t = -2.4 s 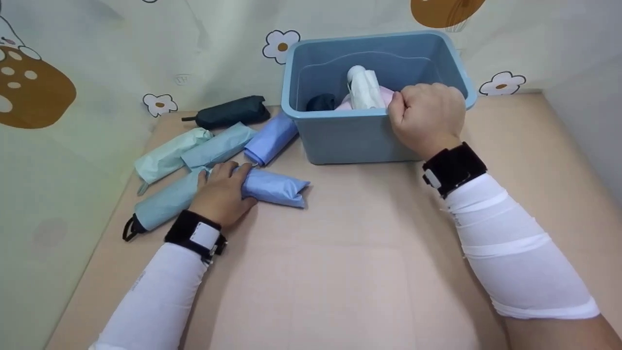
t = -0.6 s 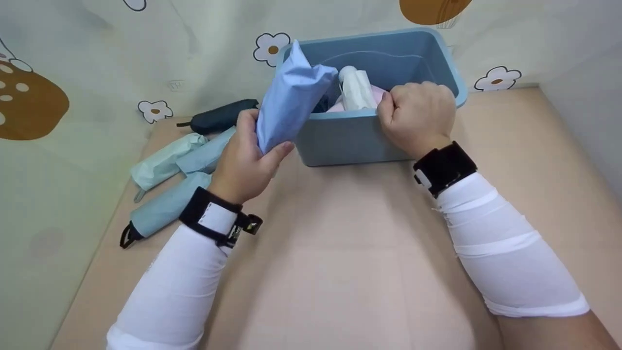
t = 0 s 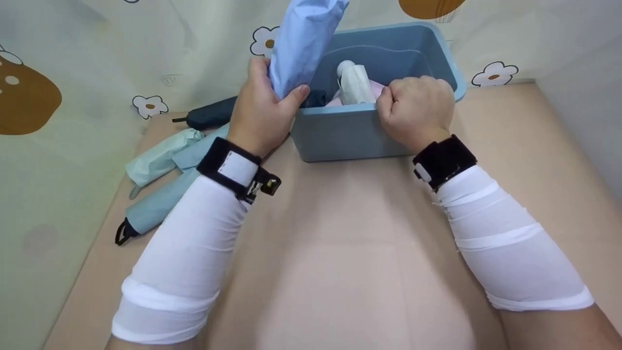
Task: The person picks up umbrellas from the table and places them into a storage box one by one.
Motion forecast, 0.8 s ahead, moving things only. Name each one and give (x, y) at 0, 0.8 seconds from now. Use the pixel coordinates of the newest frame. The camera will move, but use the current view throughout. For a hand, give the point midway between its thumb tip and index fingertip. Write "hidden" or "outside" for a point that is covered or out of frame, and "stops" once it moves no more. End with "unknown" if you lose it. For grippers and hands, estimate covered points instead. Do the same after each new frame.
light blue folded umbrella: (302, 46) (313, 33)
left hand: (288, 79) (302, 57)

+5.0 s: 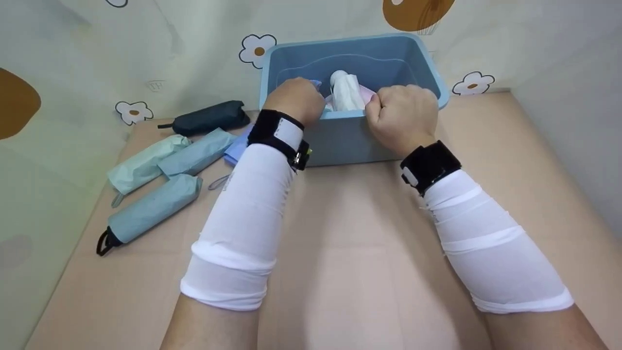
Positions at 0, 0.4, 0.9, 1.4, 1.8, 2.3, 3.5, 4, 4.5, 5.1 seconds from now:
light blue folded umbrella: (314, 87) (303, 98) stops
teal folded umbrella with black strap: (155, 208) (155, 208) (155, 208) (155, 208) (149, 211) (157, 208) (155, 199) (163, 147) (214, 72) (260, 15)
left hand: (312, 108) (312, 104) (292, 112) (206, 162) (186, 187) (175, 196) (148, 200) (161, 151) (211, 82) (257, 31)

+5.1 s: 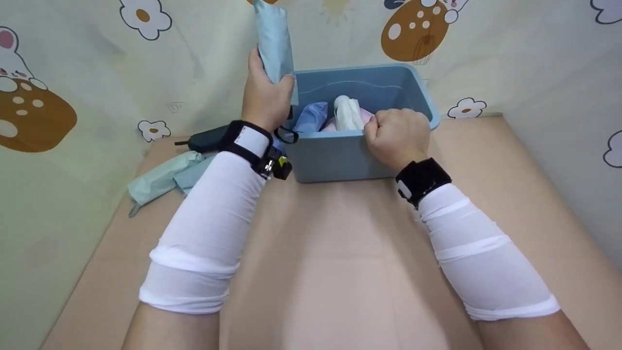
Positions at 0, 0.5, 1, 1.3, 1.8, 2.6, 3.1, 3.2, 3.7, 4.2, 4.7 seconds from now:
teal folded umbrella with black strap: (275, 49) (297, 63) (316, 80) (323, 90) (323, 99) (327, 111) stops
left hand: (271, 61) (289, 75) (304, 88) (310, 97) (313, 100) (324, 117) (332, 124) (331, 124) (329, 114) (331, 122) (325, 124)

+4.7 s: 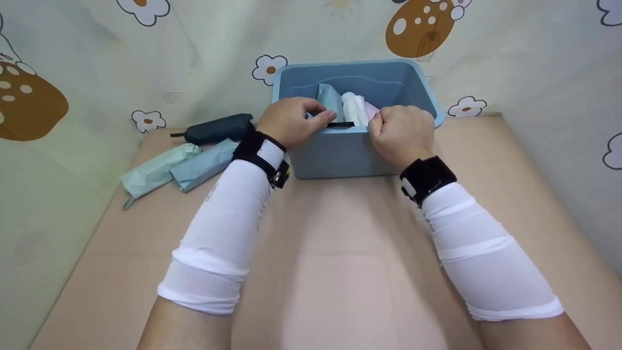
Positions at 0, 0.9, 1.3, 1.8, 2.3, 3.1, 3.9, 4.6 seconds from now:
left hand: (328, 119) (243, 137) (239, 159) (235, 167) (248, 168) (246, 168) (247, 177) (242, 177)

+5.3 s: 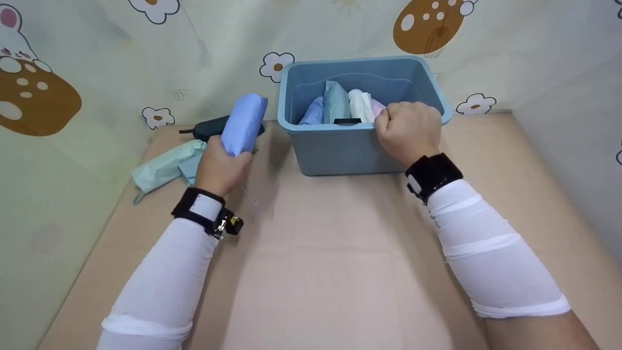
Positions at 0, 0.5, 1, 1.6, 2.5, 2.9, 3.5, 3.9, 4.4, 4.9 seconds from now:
periwinkle folded umbrella: (243, 125) (257, 97) (304, 88) (322, 70) (327, 83) (328, 88) (330, 91) (333, 92) (323, 98) (324, 99)
left hand: (232, 148) (245, 127) (288, 116) (307, 98) (313, 104) (313, 104) (313, 106) (317, 109) (319, 109) (323, 114)

